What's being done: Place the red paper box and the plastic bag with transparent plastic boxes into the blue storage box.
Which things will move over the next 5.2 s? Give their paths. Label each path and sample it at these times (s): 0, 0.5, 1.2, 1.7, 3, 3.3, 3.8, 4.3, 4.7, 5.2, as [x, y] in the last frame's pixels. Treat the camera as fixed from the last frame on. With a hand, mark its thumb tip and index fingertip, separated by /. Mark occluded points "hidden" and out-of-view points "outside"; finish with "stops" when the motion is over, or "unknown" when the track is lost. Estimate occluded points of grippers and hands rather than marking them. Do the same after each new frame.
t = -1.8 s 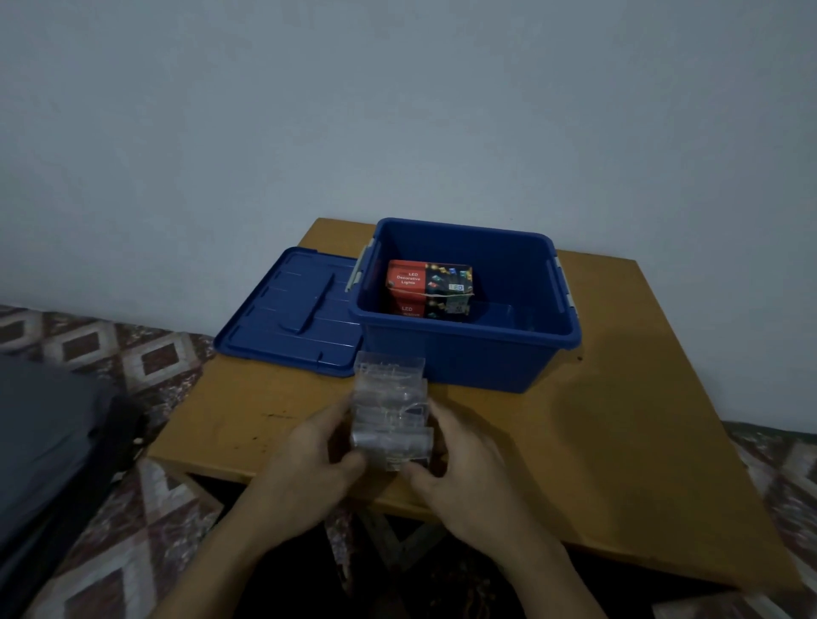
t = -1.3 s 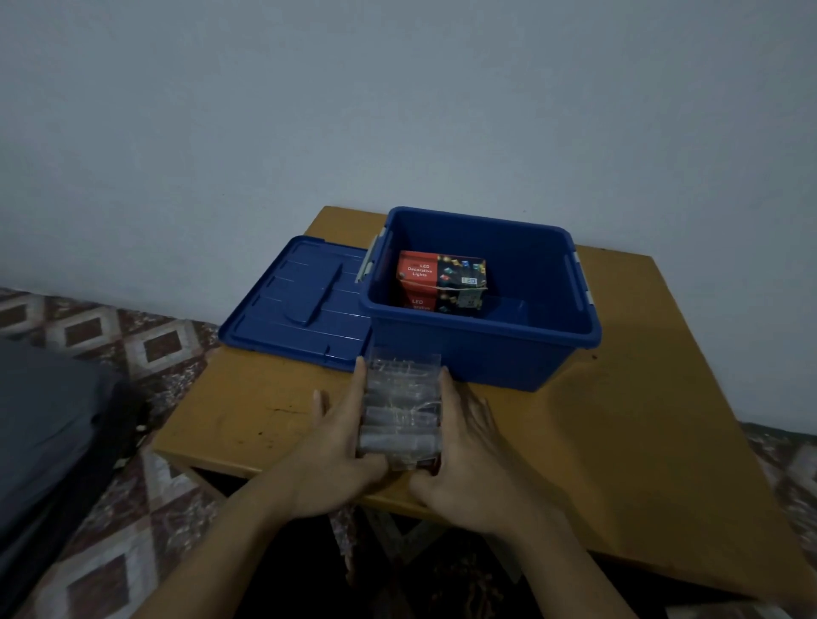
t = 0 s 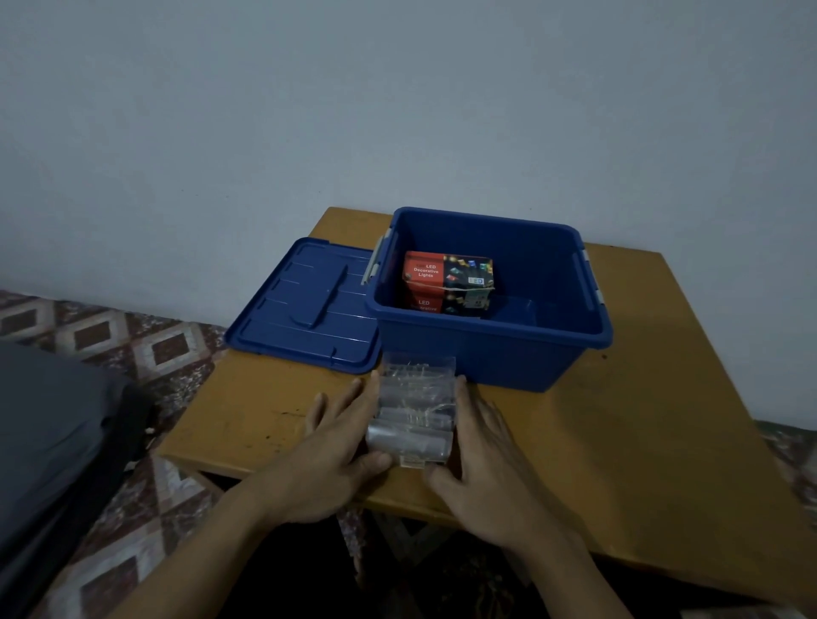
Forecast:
stack of transparent plastic boxes: [414, 411] [433, 411] [441, 438] [435, 439] [470, 281] [454, 301] [425, 302] [425, 302] [442, 317] [452, 382]
blue storage box: [485, 301] [485, 301] [485, 301] [485, 301] [485, 301] [485, 301] [485, 301] [487, 301] [491, 316] [508, 382]
left hand: [395, 451]/[389, 367] [413, 408]/[423, 437] [427, 371]/[450, 445] [412, 374]/[444, 421] [454, 253]/[468, 268] [457, 267]/[453, 277] [426, 222]/[408, 244] [397, 242]/[396, 252] [426, 277]/[413, 256] [436, 331]/[424, 306]
right hand: [420, 457]/[461, 364] [454, 410]/[439, 428] [469, 390]/[446, 429] [459, 386]/[433, 429] [478, 249]/[476, 289] [465, 274]/[468, 290] [458, 277]/[459, 300] [568, 265]/[560, 267] [584, 313]/[572, 285] [620, 370]/[603, 341]

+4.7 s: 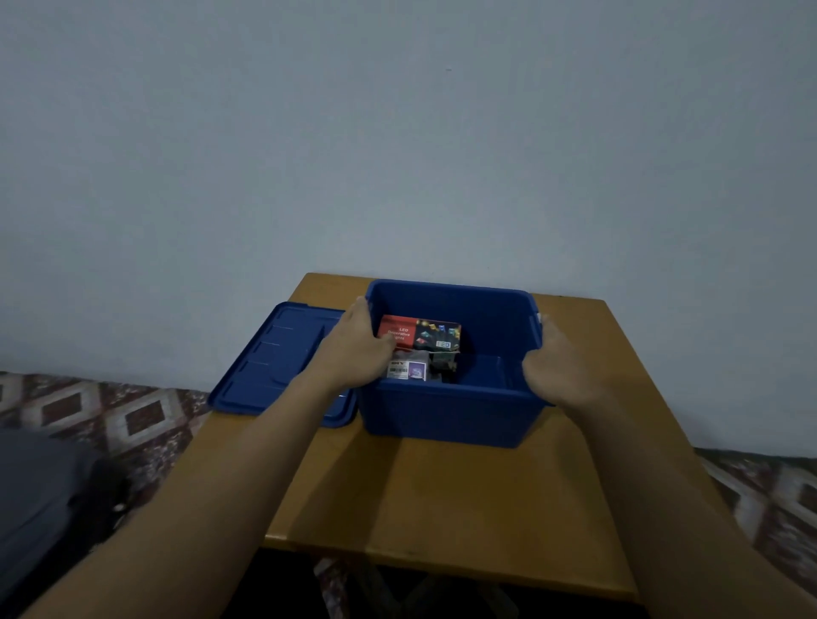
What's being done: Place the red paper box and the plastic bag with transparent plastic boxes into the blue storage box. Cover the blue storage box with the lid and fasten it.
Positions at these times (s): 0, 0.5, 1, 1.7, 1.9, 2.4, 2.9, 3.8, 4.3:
stack of transparent plastic boxes: [408, 369] [417, 427] [421, 453] [405, 452] [405, 452] [405, 452] [405, 452] [405, 452] hidden
blue storage box: [448, 366] [463, 423] [469, 448] [469, 443] [470, 491] stops
blue lid with black handle: [283, 359] [283, 359] [283, 359] [283, 359] [283, 359] [283, 359] [299, 363] [253, 331] [466, 371]
left hand: [392, 335]/[381, 317] [400, 382]/[390, 360] [403, 401]/[393, 376] [394, 389]/[372, 346] [344, 361]/[321, 328] [168, 346]/[181, 345] [204, 399]/[212, 397] [128, 315]/[139, 320] [337, 335]/[347, 328]
right hand: [531, 358]/[519, 335] [562, 407]/[546, 382] [565, 426]/[556, 387] [559, 421]/[552, 394] [542, 387]/[548, 375] [251, 362]/[247, 368] [279, 442]/[285, 396] [323, 285]/[311, 279] [590, 360]/[580, 370]

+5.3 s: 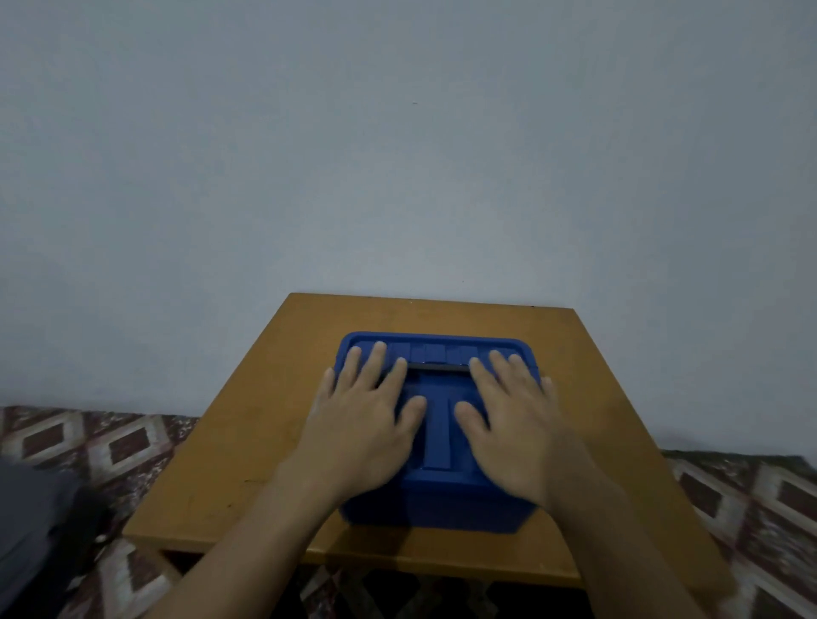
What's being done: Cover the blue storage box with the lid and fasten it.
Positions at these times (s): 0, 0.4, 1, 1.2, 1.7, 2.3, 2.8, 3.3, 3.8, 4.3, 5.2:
blue storage box: [437, 485] [437, 485] [437, 485] [437, 485] [437, 485] [437, 485] [437, 485] [437, 485] [437, 485] [430, 482] [417, 346]
blue lid with black handle: [437, 402] [436, 402] [435, 407] [435, 407] [435, 407] [435, 407] [435, 407] [435, 407] [435, 407] [430, 400] [418, 293]
left hand: [420, 393]/[401, 347] [422, 405]/[404, 360] [343, 364]/[316, 350] [341, 383]/[341, 412] [319, 370]/[331, 401] [329, 377]/[348, 388] [345, 380]/[348, 390] [348, 373]/[337, 394] [422, 423]/[406, 371] [421, 409]/[409, 366] [402, 298]/[399, 283]
right hand: [461, 396]/[474, 349] [454, 405]/[462, 363] [535, 394]/[549, 381] [542, 405]/[550, 444] [557, 396]/[570, 442] [552, 401]/[524, 402] [528, 407]/[512, 407] [526, 404]/[532, 420] [446, 423]/[455, 379] [443, 418]/[451, 378] [427, 298]/[435, 291]

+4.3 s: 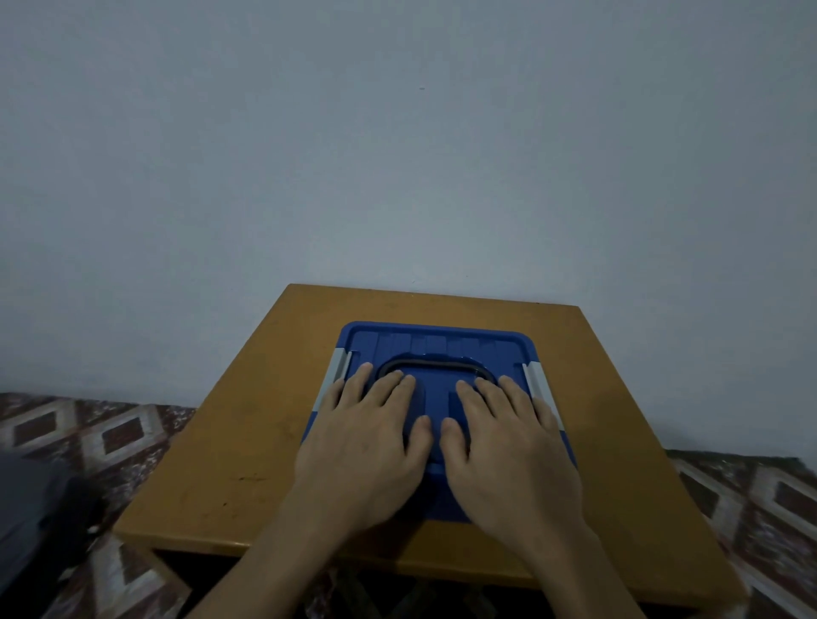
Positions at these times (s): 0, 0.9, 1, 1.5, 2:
blue storage box: [435, 485] [420, 342] [420, 335] [422, 322] [422, 323]
blue lid with black handle: [435, 400] [422, 288] [423, 282] [423, 270] [423, 270]
left hand: [427, 410]/[414, 363] [406, 293]/[403, 276] [407, 286]/[403, 272] [407, 275]/[402, 264] [409, 276]/[403, 264]
right hand: [451, 421]/[457, 377] [432, 293]/[440, 285] [434, 286]/[440, 281] [443, 280]/[444, 281] [442, 279]/[443, 284]

